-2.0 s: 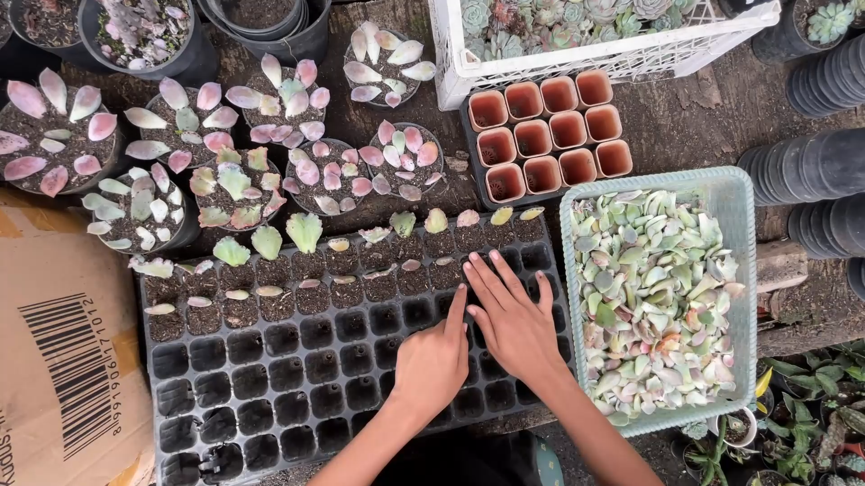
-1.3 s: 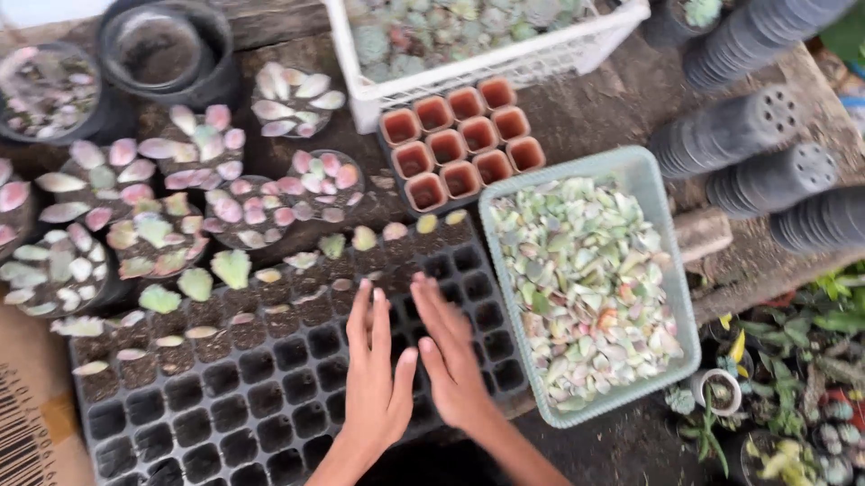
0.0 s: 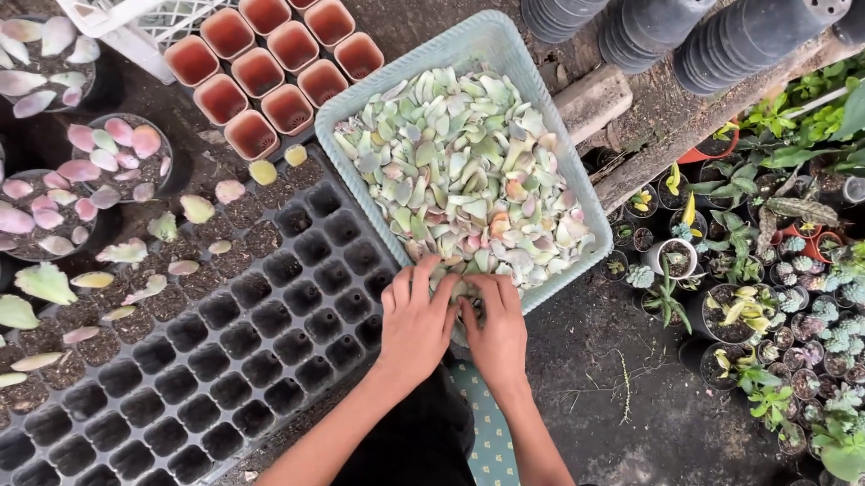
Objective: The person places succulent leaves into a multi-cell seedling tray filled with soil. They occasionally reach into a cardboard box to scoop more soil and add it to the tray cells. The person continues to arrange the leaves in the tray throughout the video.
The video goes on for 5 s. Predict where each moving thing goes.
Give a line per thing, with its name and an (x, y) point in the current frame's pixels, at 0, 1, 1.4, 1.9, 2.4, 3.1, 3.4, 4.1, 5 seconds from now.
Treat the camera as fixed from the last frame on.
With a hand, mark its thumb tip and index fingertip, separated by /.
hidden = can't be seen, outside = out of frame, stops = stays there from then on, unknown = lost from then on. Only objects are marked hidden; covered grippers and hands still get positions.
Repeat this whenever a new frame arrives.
small grey-green succulent leaf: hidden (259, 260) (216, 218) (214, 241) (259, 248) (226, 218) (225, 222) (223, 211) (227, 227)
left hand: (453, 302)/(453, 280) (265, 282)/(267, 267) (243, 279)/(242, 253) (192, 268)/(219, 239) (252, 258)/(266, 253) (280, 294)/(285, 268) (280, 299)/(286, 272) (255, 265)/(242, 234) (266, 272)/(245, 240)
right hand: (466, 296)/(468, 277) (269, 256)/(246, 252) (223, 213)/(207, 210) (223, 235)/(187, 242) (256, 254)/(233, 236) (230, 214)/(223, 214) (229, 221)/(225, 218) (227, 209)/(217, 208) (230, 225)/(235, 225)

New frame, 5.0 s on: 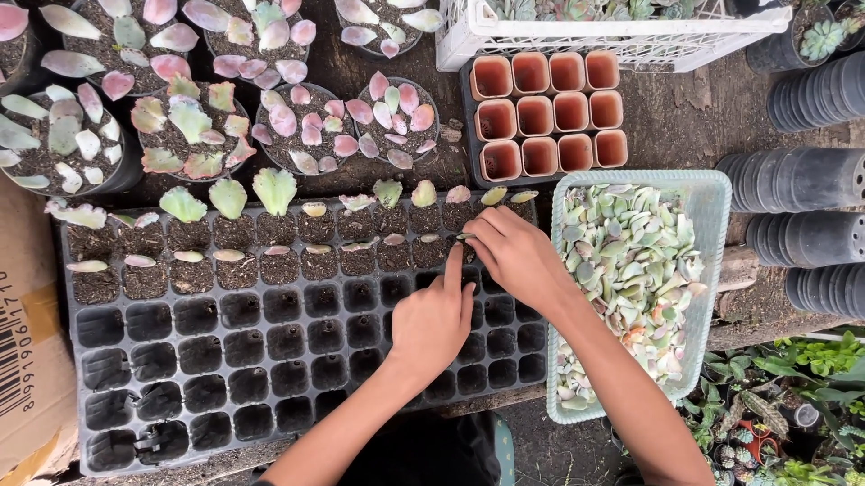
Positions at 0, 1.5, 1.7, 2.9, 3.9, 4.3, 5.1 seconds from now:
left hand: (467, 288)/(457, 249) (464, 298)/(460, 255) (462, 300)/(457, 256) (452, 312)/(454, 265) (455, 306)/(448, 243) (469, 390)/(477, 339) outside
right hand: (470, 237)/(473, 238) (472, 238)/(462, 228) (486, 250)/(478, 224) (459, 309)/(458, 263) (466, 304)/(462, 256) (483, 377)/(480, 324) outside

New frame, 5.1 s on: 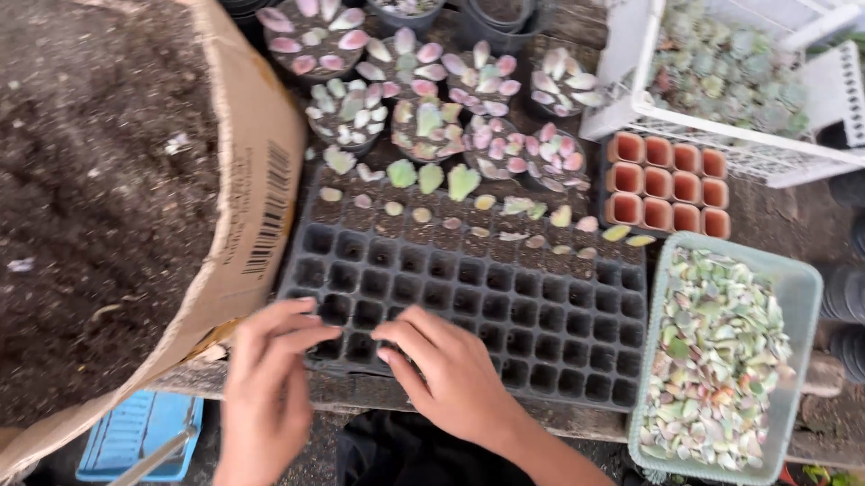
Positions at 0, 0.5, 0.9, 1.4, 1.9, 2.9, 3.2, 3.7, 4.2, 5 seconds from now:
clump of dark soil: hidden hidden hidden hidden (173, 285) (339, 213) (549, 273) (633, 308) (626, 270) (608, 269)
left hand: (292, 349)/(333, 330) (111, 251)/(115, 218) (158, 298)/(174, 274) (155, 329)/(140, 284) (128, 306)/(133, 276) (234, 225)/(334, 220) (504, 257)/(554, 257) (599, 289)/(620, 307) (617, 282)/(628, 298) (614, 304)/(617, 287)
right hand: (385, 348)/(377, 340) (147, 262)/(129, 241) (177, 271)/(199, 265) (192, 299)/(183, 279) (184, 290)/(180, 285) (313, 239)/(291, 229) (540, 287)/(516, 274) (628, 312)/(613, 298) (629, 275)/(622, 258) (624, 303)/(638, 276)

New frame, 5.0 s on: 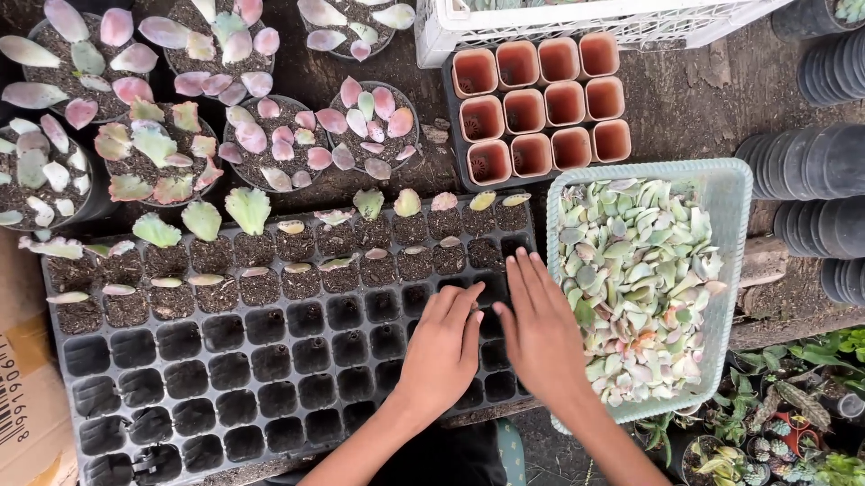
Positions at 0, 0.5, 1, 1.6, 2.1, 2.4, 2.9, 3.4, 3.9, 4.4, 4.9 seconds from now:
left hand: (477, 314)/(482, 284) (479, 317)/(484, 289) (476, 319)/(482, 285) (464, 324)/(477, 295) (462, 322)/(473, 304) (452, 334)/(473, 319) outside outside outside outside outside
right hand: (493, 304)/(506, 261) (484, 302)/(477, 256) (476, 296)/(487, 243) (472, 299)/(474, 248) (487, 299)/(470, 259) (484, 309)/(478, 273) outside outside outside outside outside

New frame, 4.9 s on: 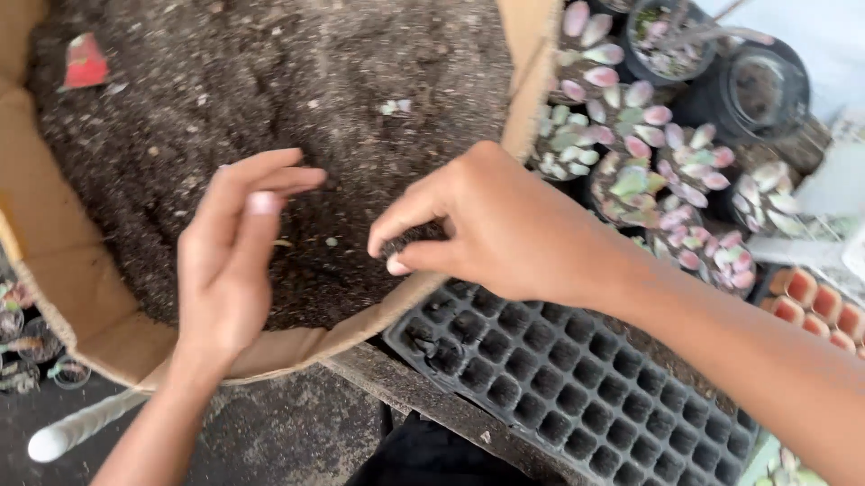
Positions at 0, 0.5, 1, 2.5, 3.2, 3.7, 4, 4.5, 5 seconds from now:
clump of dark soil: (409, 243) (796, 429) (819, 442) hidden hidden hidden hidden hidden hidden
left hand: (267, 194)/(297, 157) (681, 362)/(692, 359) (761, 426)/(775, 444) (744, 438)/(751, 416) (738, 434)/(758, 408) (732, 431)/(761, 410) stops
right hand: (386, 258)/(366, 252) (772, 436)/(734, 403) (806, 440)/(792, 420) (785, 428)/(784, 409) (749, 429)/(775, 405) (751, 435)/(767, 405) (755, 429)/(770, 400) (753, 438)/(783, 417) (734, 429)/(763, 403)

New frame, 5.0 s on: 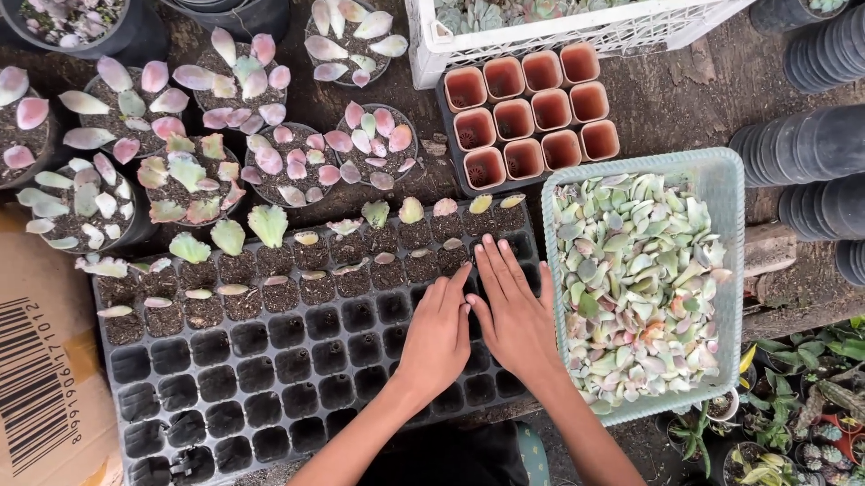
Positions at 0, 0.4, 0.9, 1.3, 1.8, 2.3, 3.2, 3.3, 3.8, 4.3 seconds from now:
left hand: (461, 305)/(472, 266) (461, 305)/(470, 262) (460, 306)/(466, 263) (459, 307)/(467, 264) (462, 308)/(468, 267) (462, 309)/(468, 267) (529, 383)/(533, 310) (562, 417)/(592, 350) (531, 368)/(522, 302) (522, 369)/(565, 360)
right hand: (470, 295)/(477, 249) (467, 299)/(466, 254) (473, 293)/(470, 251) (474, 294)/(479, 249) (468, 290)/(476, 247) (475, 290)/(474, 251) (542, 327)/(544, 276) (565, 354)/(535, 295) (511, 357)/(518, 300) (553, 363)/(547, 397)

